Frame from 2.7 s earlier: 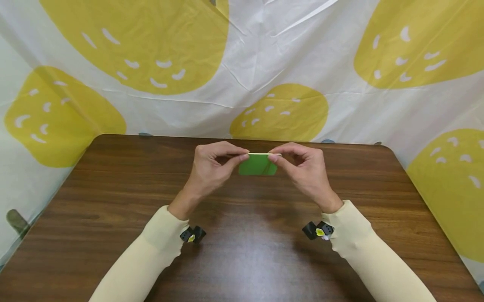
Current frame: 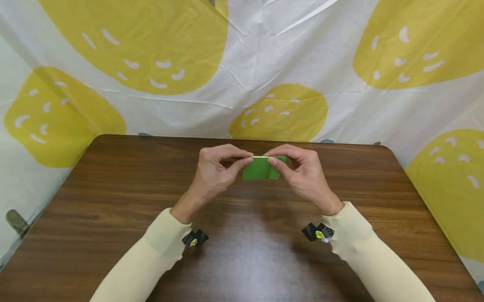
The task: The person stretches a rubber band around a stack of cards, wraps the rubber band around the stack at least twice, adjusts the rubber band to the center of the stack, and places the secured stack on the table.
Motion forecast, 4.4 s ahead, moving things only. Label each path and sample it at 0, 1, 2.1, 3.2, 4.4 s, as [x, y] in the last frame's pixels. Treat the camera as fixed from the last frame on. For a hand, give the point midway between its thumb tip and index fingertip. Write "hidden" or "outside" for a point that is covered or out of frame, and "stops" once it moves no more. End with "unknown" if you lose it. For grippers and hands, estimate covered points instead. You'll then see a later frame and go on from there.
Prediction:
stack of green cards: [263, 167] [265, 168] [264, 168] [260, 156] [268, 139]
yellow rubber band: [268, 169] [269, 170] [267, 171] [262, 156] [271, 139]
left hand: [255, 158] [257, 159] [254, 156] [248, 144] [252, 159]
right hand: [269, 159] [268, 160] [269, 157] [266, 173] [270, 159]

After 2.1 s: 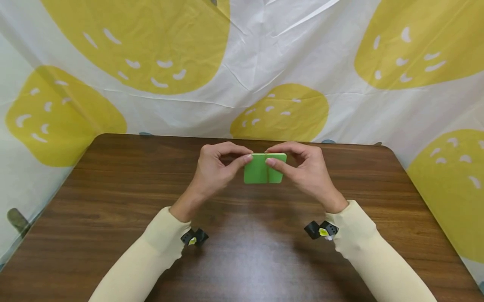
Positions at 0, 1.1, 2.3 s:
stack of green cards: [265, 168] [261, 156] [269, 139]
yellow rubber band: [268, 170] [263, 156] [272, 139]
left hand: [255, 156] [249, 143] [253, 158]
right hand: [270, 157] [266, 173] [271, 158]

